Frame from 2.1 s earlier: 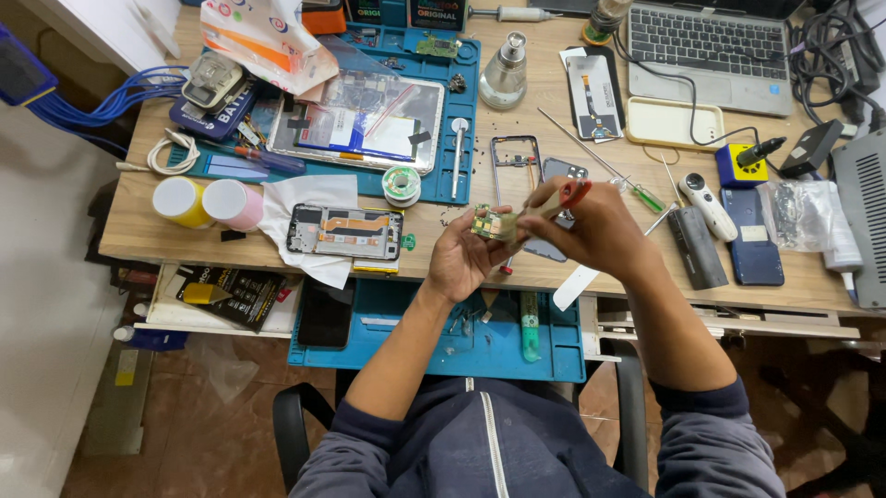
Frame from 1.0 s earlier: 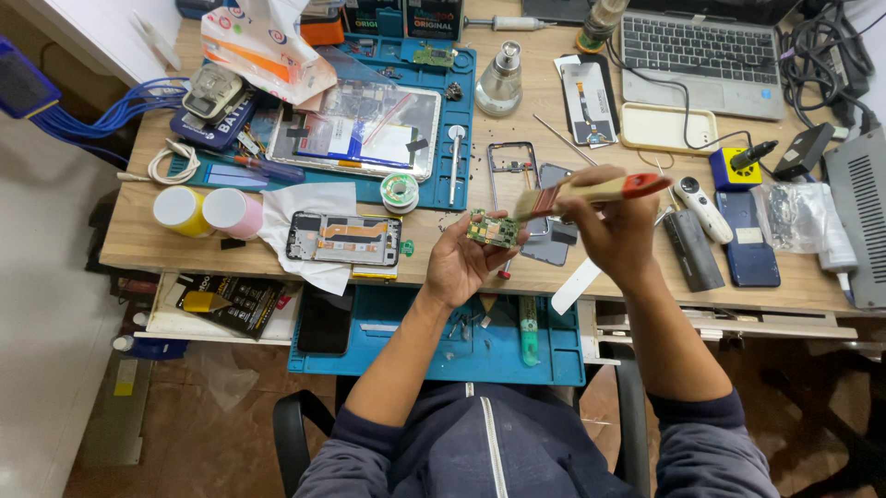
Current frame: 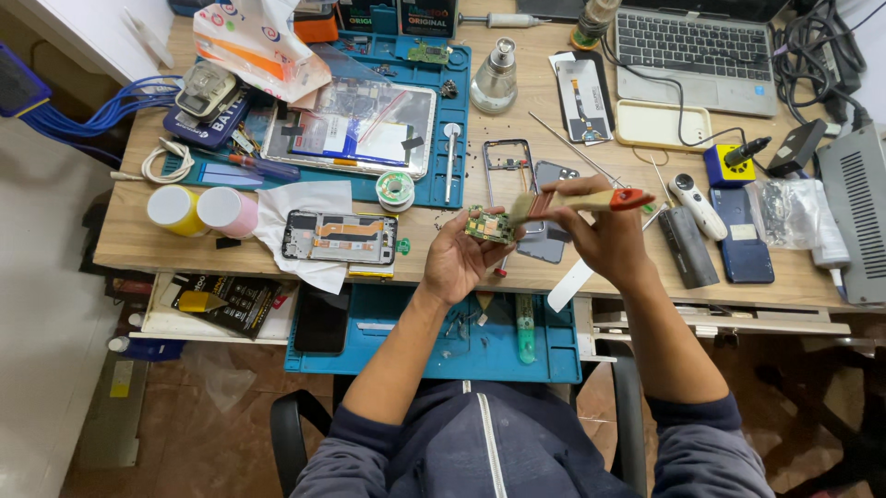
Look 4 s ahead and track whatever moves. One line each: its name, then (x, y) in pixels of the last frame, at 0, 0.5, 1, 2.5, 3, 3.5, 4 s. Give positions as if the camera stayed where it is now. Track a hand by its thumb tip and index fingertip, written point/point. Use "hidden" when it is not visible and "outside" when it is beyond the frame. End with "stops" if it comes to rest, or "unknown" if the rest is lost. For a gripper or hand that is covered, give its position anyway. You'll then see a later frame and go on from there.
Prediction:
paintbrush with red-tipped wooden handle: (580, 203) (553, 222) (581, 193) (542, 258) (564, 219) (557, 243) (540, 247)
right hand: (546, 209)/(560, 189) (520, 234)/(528, 215) (547, 197)/(560, 183) (510, 264)/(523, 250) (533, 219)/(549, 210) (520, 248)/(535, 235) (510, 255)/(522, 248)

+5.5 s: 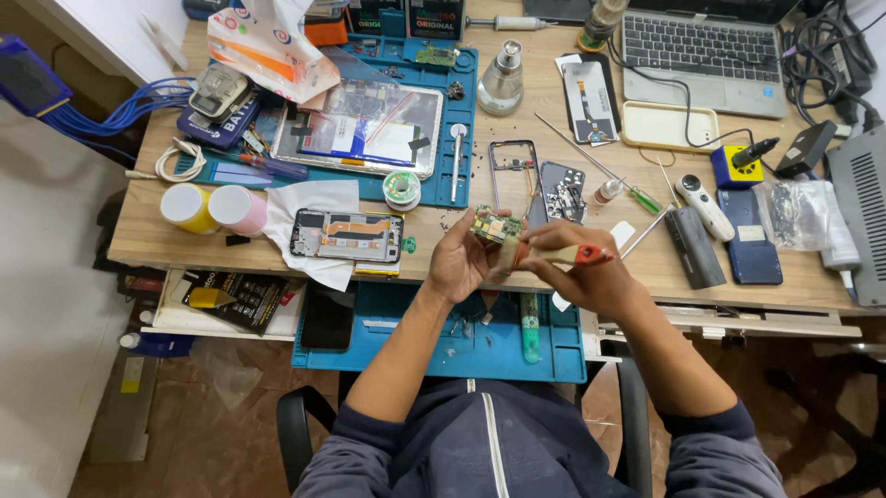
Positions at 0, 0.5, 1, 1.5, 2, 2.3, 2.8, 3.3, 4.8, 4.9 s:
paintbrush with red-tipped wooden handle: (552, 256) (550, 247) (555, 236) (570, 232) (576, 228) (580, 227) (572, 243) (551, 260) (570, 233) (555, 258)
left hand: (473, 211)/(499, 210) (474, 211)/(501, 209) (477, 209)/(510, 210) (476, 213)/(514, 213) (478, 212)/(509, 210) (477, 213)/(508, 213) (475, 213)/(512, 213) (479, 206)/(516, 203) (476, 211)/(510, 211) (478, 214)/(511, 211)
right hand: (522, 260)/(533, 254) (520, 254)/(532, 247) (527, 239)/(537, 232) (544, 232)/(553, 225) (546, 228)/(558, 219) (549, 225)/(561, 214) (537, 244)/(547, 238) (518, 271)/(528, 262) (540, 230)/(551, 224) (522, 265)/(530, 257)

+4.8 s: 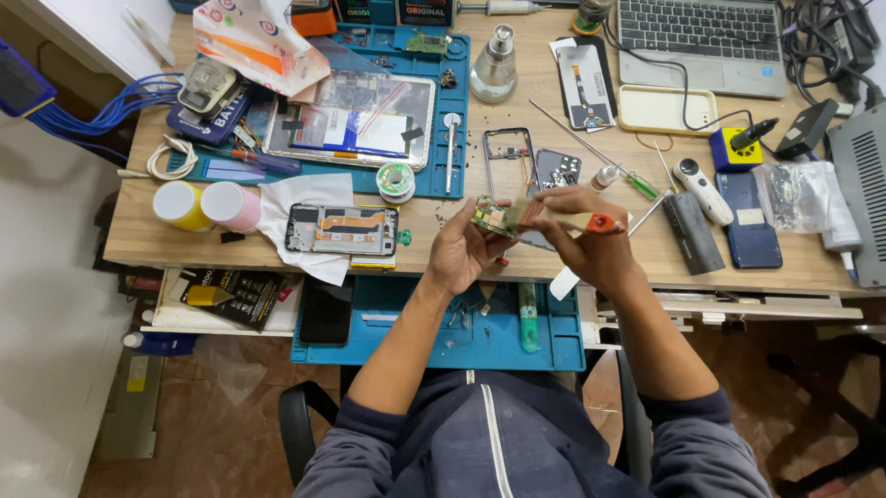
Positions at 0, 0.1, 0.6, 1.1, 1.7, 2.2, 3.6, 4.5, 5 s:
paintbrush with red-tipped wooden handle: (565, 220) (550, 246) (559, 236) (565, 227) (559, 229) (566, 218) (557, 236) (605, 265) (592, 266)
right hand: (534, 218)/(546, 212) (516, 254)/(525, 246) (523, 235)/(534, 231) (534, 223)/(547, 217) (530, 228)/(538, 225) (534, 218)/(546, 213) (526, 239)/(533, 233) (579, 258)/(582, 249) (569, 261)/(573, 252)

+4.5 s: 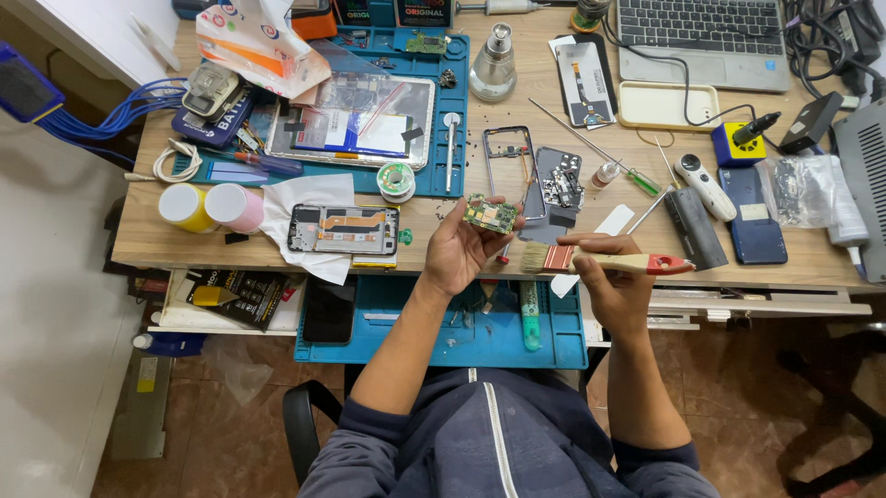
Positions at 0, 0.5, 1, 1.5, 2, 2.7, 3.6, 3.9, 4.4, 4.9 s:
paintbrush with red-tipped wooden handle: (604, 261) (591, 263) (590, 263) (596, 266) (603, 249) (668, 196) (610, 196) (578, 220) (566, 221) (566, 222)
small clear dropper bottle: (604, 176) (604, 176) (604, 176) (604, 176) (604, 176) (604, 176) (585, 188) (543, 221) (534, 223) (531, 223)
left hand: (461, 198)/(504, 194) (468, 202)/(489, 202) (464, 205)/(500, 197) (471, 214)/(499, 199) (501, 249)/(498, 195) (497, 241)/(491, 189) (492, 236)/(486, 186) stops
right hand: (577, 255)/(580, 246) (568, 258)/(571, 250) (566, 260)/(570, 250) (572, 261)/(575, 252) (576, 241)/(585, 229) (633, 196)/(646, 178) (578, 200)/(581, 178) (548, 224)/(552, 205) (548, 224)/(543, 205) (550, 224)/(543, 205)

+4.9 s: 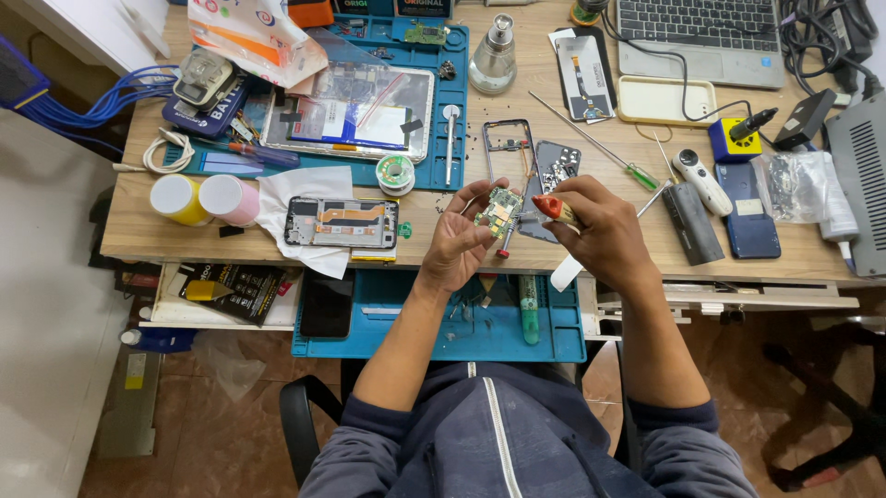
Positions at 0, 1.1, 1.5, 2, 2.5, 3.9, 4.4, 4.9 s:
paintbrush with red-tipped wooden handle: (568, 217) (566, 216) (559, 223) (561, 219) (554, 223) (542, 214) stops
right hand: (551, 218)/(544, 200) (547, 221)/(544, 201) (543, 226)/(536, 210) (544, 223)/(540, 206) (537, 229)/(530, 211) (527, 218)/(519, 203) (527, 218)/(519, 201) (532, 215)/(526, 199)

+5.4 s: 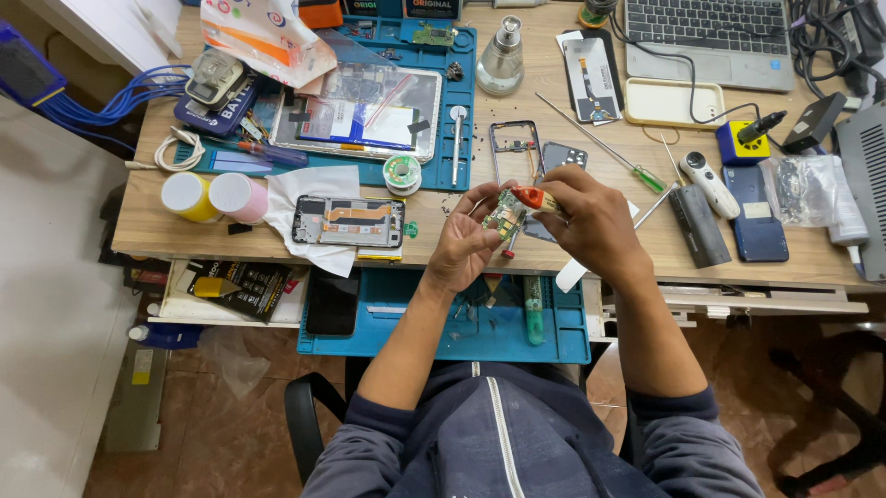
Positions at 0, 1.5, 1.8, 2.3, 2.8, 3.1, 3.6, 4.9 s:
paintbrush with red-tipped wooden handle: (551, 205) (552, 229) (552, 227) (548, 229) (548, 227) (548, 228) (547, 227) (578, 212)
right hand: (542, 208)/(534, 193) (535, 233)/(528, 216) (539, 232)/(530, 213) (535, 232)/(527, 215) (536, 231)/(527, 215) (537, 231)/(527, 216) (536, 231)/(526, 218) (550, 214)/(548, 193)

